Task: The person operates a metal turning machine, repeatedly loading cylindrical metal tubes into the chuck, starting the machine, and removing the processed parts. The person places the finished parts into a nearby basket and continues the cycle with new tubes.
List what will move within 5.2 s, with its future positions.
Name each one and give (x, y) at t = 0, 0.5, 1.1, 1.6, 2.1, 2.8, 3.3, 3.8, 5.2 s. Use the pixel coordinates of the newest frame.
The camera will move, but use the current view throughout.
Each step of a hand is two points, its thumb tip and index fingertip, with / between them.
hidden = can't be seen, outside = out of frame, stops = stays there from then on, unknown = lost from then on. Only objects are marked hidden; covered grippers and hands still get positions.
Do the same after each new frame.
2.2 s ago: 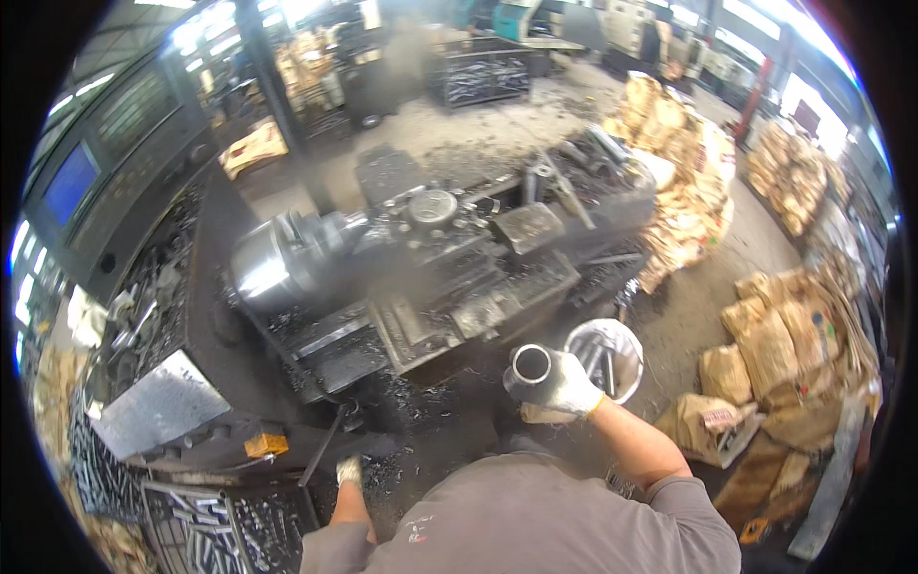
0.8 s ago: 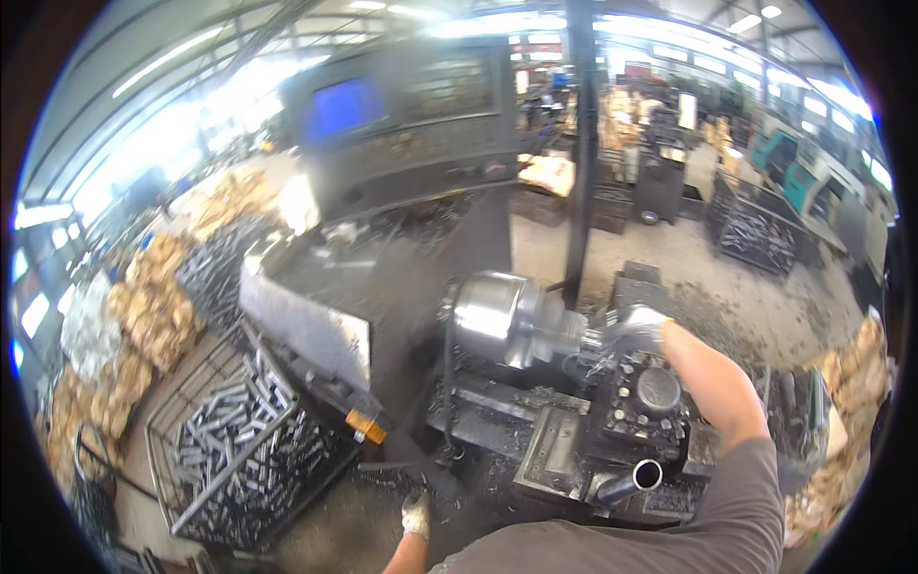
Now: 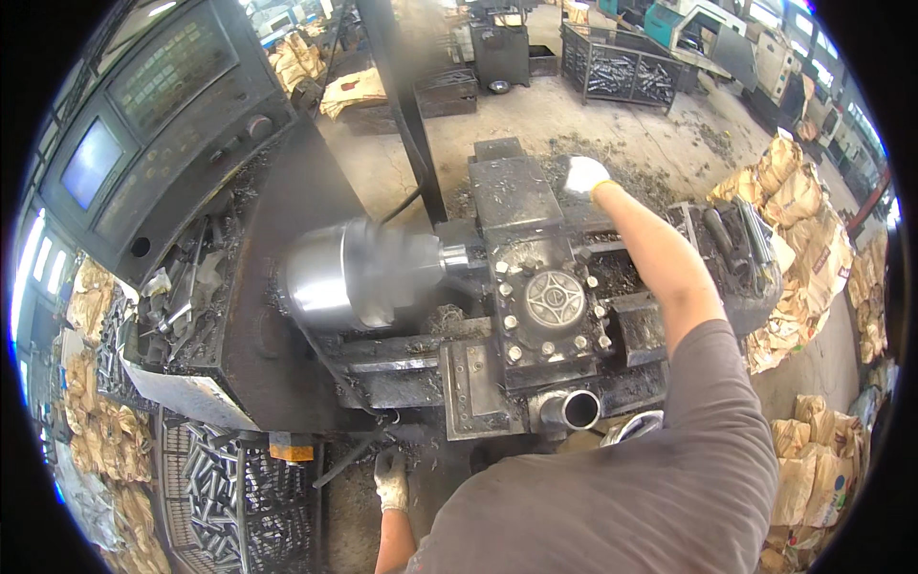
steel tube: (568, 412) (568, 412) (568, 412) (568, 412) (568, 412) (500, 470) (415, 387) (461, 247) (408, 281)
steel tube: (459, 258) (449, 261) (548, 138) (464, 425) (617, 478) hidden hidden hidden hidden
split metal sleeve half: hidden hidden hidden (461, 388) (425, 435) (460, 470) (398, 366) hidden hidden
split metal sleeve half: hidden hidden hidden hidden (464, 402) (464, 402) (433, 363) hidden hidden
left hand: (398, 453)/(396, 451) (340, 268)/(317, 239) (348, 249)/(330, 221) (469, 387)/(479, 379) (413, 404)/(438, 410) (436, 428)/(477, 436) (369, 363)/(404, 345) (387, 208)/(372, 191) (248, 289)/(219, 259)
right hand: (548, 195)/(558, 189) (473, 277)/(457, 251) (547, 187)/(566, 146) (490, 427)/(485, 430) (621, 509)/(628, 504) (498, 457)/(495, 420) (427, 398)/(448, 369) (509, 245)/(497, 221) (497, 437)/(473, 405)

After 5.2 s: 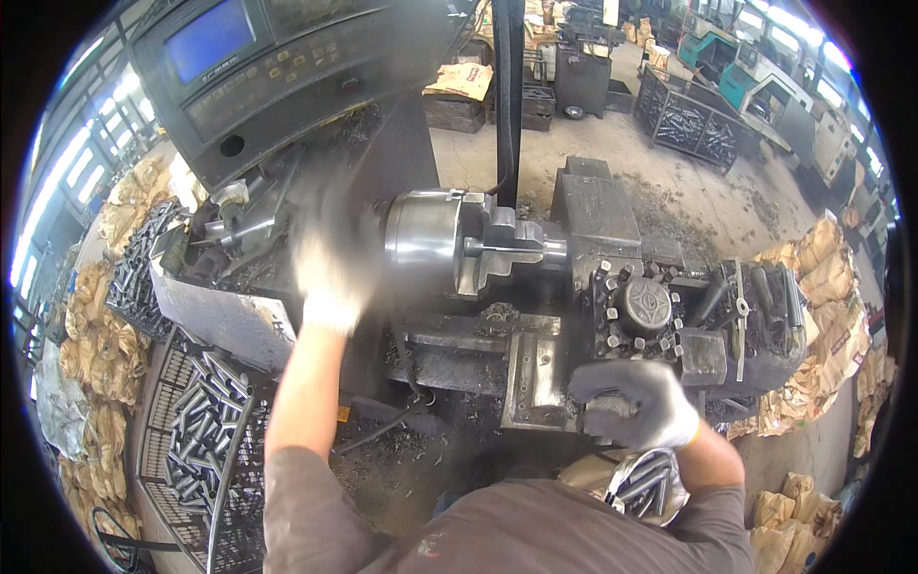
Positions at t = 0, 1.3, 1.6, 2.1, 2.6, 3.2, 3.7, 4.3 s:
steel tube: hidden hidden hidden hidden hidden (194, 458) (185, 460) outside
left hand: (358, 218)/(339, 177) outside outside outside (225, 559)/(220, 557) (219, 552)/(219, 551) (218, 551)/(218, 550) outside
right hand: (591, 413)/(584, 376) outside outside outside/(288, 573) (191, 485)/(198, 483) (199, 474)/(203, 469) (187, 470)/(191, 469) outside

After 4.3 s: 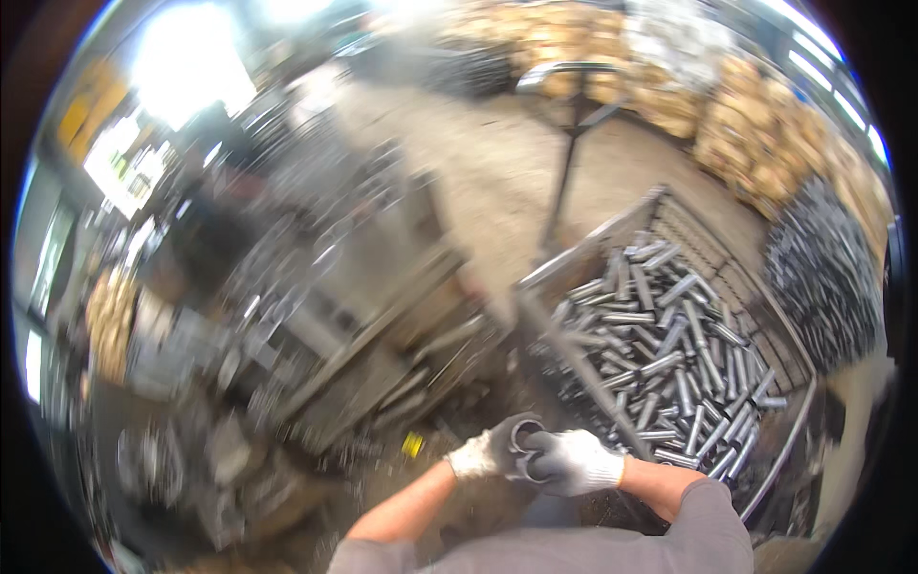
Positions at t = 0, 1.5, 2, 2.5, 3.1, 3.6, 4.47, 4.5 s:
steel tube: hidden (168, 428) (158, 421) (170, 423) (194, 539) (206, 552) (165, 452) (165, 452)
steel tube: (522, 436) (177, 502) (177, 502) (177, 502) (177, 502) (177, 502) (173, 541) (176, 542)
steel tube: (534, 466) (197, 510) stops
split metal sleeve half: hidden hidden hidden hidden (196, 529) (223, 550) (179, 541) (181, 542)
left hand: (529, 463)/(532, 414) (149, 464)/(121, 445) (136, 452)/(120, 430) (136, 459)/(119, 444) (194, 523)/(205, 516) (201, 534)/(215, 531) (162, 533)/(169, 519) (164, 534)/(172, 521)
right hand: (538, 481)/(539, 475) (183, 434)/(185, 424) (169, 430)/(171, 416) (184, 428)/(186, 411) (202, 552)/(215, 542) (229, 564)/(224, 548) (217, 547)/(212, 533) (222, 543)/(217, 529)

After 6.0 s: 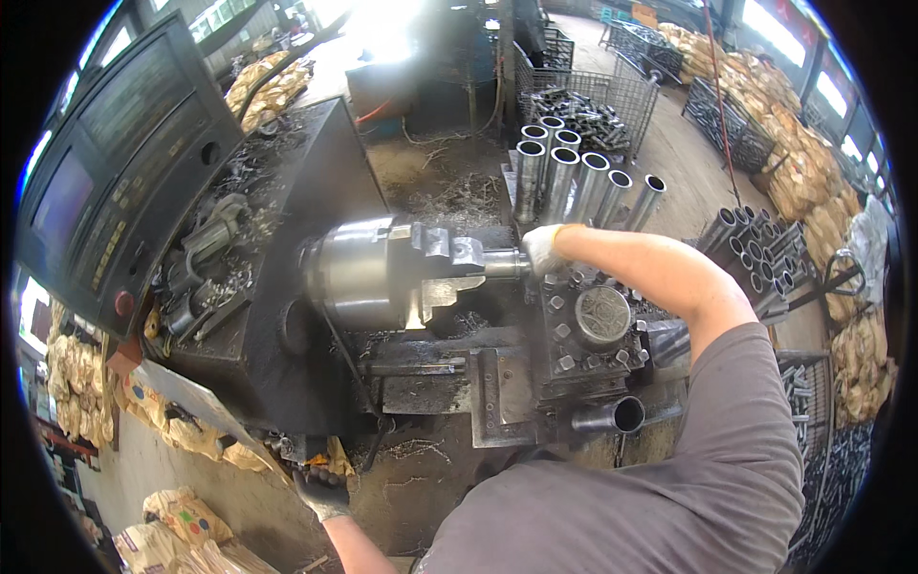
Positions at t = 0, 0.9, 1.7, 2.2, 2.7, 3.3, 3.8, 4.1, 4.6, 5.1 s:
steel tube: (698, 337) (698, 337) (683, 302) outside outside hidden hidden hidden hidden hidden
left hand: (290, 469)/(312, 473) (171, 267)/(139, 236) (463, 558)/(458, 552) outside outside outside unknown
right hand: (533, 289)/(530, 267) (756, 354)/(759, 326) (659, 317)/(683, 288) outside unknown

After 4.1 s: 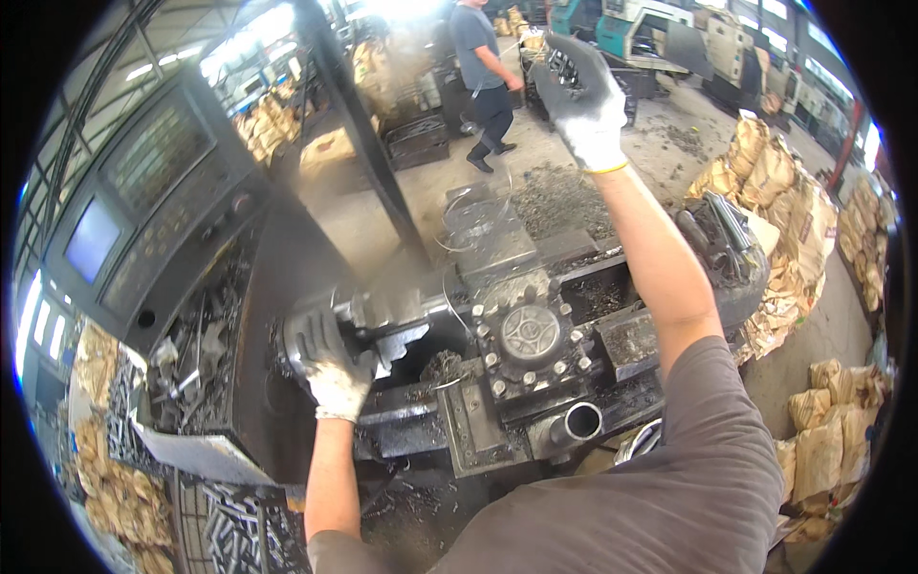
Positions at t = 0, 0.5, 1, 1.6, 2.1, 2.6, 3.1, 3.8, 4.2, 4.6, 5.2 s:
steel tube: (427, 306) (427, 306) (430, 300) (458, 285) (483, 462) (682, 477) hidden hidden hidden hidden hidden
steel tube: (569, 428) (569, 428) (569, 428) (569, 428) (569, 428) (569, 428) (550, 421) (421, 451) (408, 329) (451, 301) (430, 305)
split metal sleeve half: hidden hidden hidden hidden (484, 431) (438, 470) (485, 490) (403, 442) hidden hidden hidden
split metal sleeve half: hidden hidden hidden hidden hidden (488, 432) (488, 432) (434, 417) hidden hidden hidden
left hand: (363, 357)/(329, 314) (354, 319)/(335, 279) (349, 319)/(325, 283) (389, 345)/(364, 301) (480, 429)/(484, 422) (421, 437)/(455, 444) (462, 457)/(500, 458) (385, 421)/(407, 403) (369, 423)/(369, 387) (387, 495)/(389, 488) (311, 516)/(322, 519)
right hand: (540, 71)/(549, 47) (488, 264)/(488, 252) (462, 325)/(467, 308) (508, 318)/(513, 267) (505, 481)/(514, 464) (664, 507)/(672, 506) (541, 447)/(551, 417) (440, 441)/(458, 424) (442, 345)/(424, 297) (483, 315)/(480, 296) (452, 324)/(439, 302)

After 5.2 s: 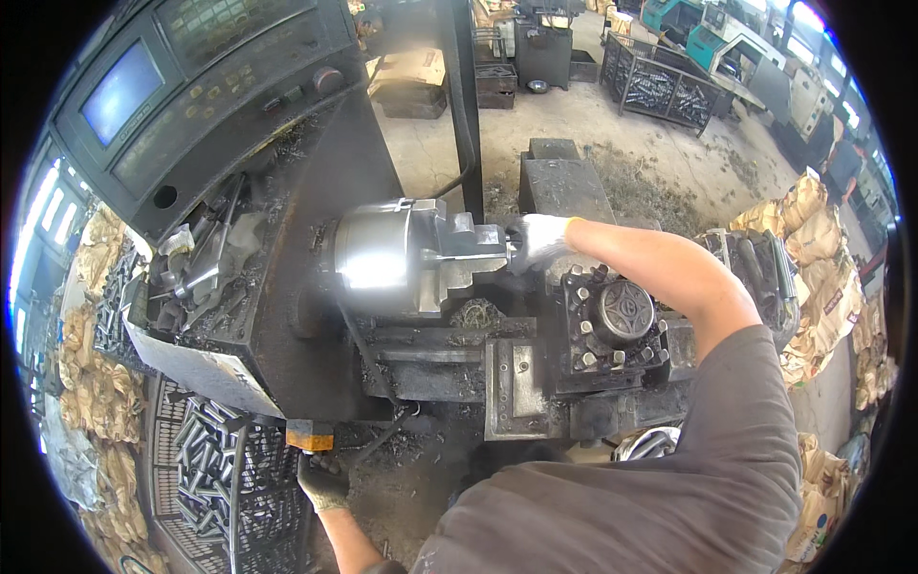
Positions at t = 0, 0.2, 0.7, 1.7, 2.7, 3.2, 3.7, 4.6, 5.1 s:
steel tube: (502, 248) (519, 251) (515, 268) hidden hidden hidden hidden hidden hidden
left hand: (300, 450)/(312, 456) (303, 445)/(312, 447) (292, 251)/(266, 217) outside outside outside unknown
right hand: (519, 275)/(506, 248) (528, 255)/(520, 217) (505, 474)/(493, 443) outside/(419, 566) outside unknown

